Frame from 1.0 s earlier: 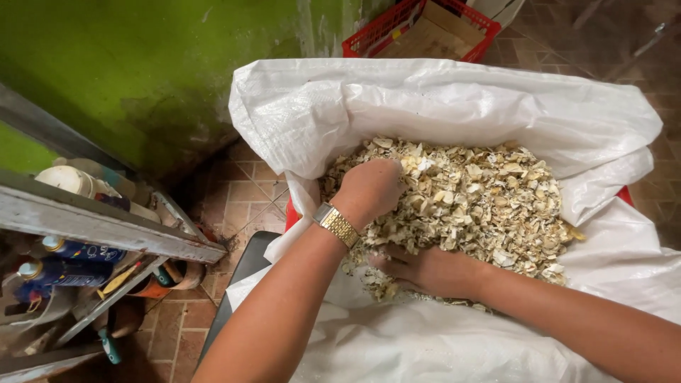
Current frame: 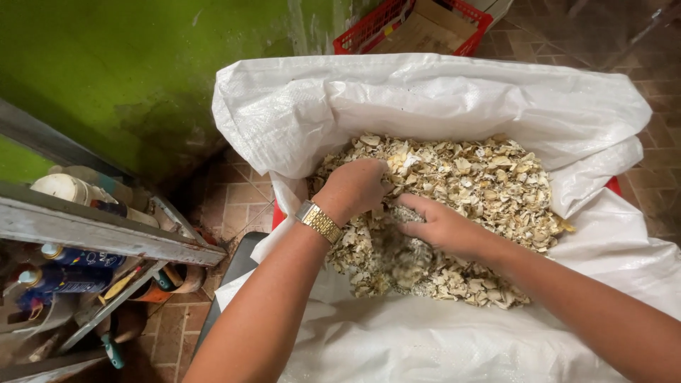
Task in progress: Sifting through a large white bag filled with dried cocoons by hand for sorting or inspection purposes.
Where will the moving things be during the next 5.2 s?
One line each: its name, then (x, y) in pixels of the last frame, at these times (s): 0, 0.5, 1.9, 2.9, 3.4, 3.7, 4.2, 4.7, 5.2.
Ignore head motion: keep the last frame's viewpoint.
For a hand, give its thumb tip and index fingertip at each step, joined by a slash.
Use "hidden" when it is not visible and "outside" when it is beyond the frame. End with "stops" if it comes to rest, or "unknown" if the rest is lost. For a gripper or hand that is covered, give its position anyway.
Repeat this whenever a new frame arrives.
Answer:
pile of dried beige cocoons: (442, 207) (440, 210) (435, 214) (436, 213) (433, 212) (433, 214) (435, 209) (428, 213) (425, 203)
left hand: (387, 187)/(383, 175) (389, 188)/(384, 175) (387, 188)/(383, 174) (392, 190)/(385, 177) (388, 188)/(382, 176) (386, 187)/(380, 175) (383, 197)/(379, 172) (405, 276)/(377, 272) (417, 250)/(405, 244)
right hand: (394, 229)/(391, 207) (406, 205)/(401, 213) (408, 206)/(390, 211) (407, 216)/(396, 228) (416, 222)/(394, 217) (410, 225)/(396, 230) (439, 243)/(434, 242) (473, 269)/(489, 277) (415, 217)/(434, 236)

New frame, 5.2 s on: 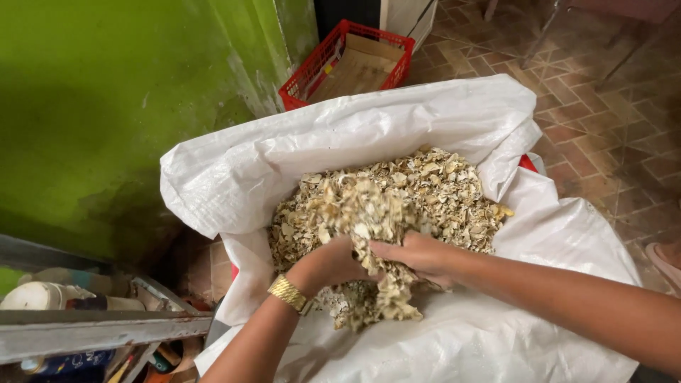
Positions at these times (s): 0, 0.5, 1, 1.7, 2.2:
left hand: (378, 272)/(369, 268) (349, 259)/(340, 254) (374, 254)/(354, 253) (357, 246)/(346, 250) (355, 241)/(346, 244)
right hand: (370, 241)/(400, 253) (369, 250)/(400, 255) (380, 239)/(399, 248) (386, 240)/(402, 220) (405, 238)/(409, 203)

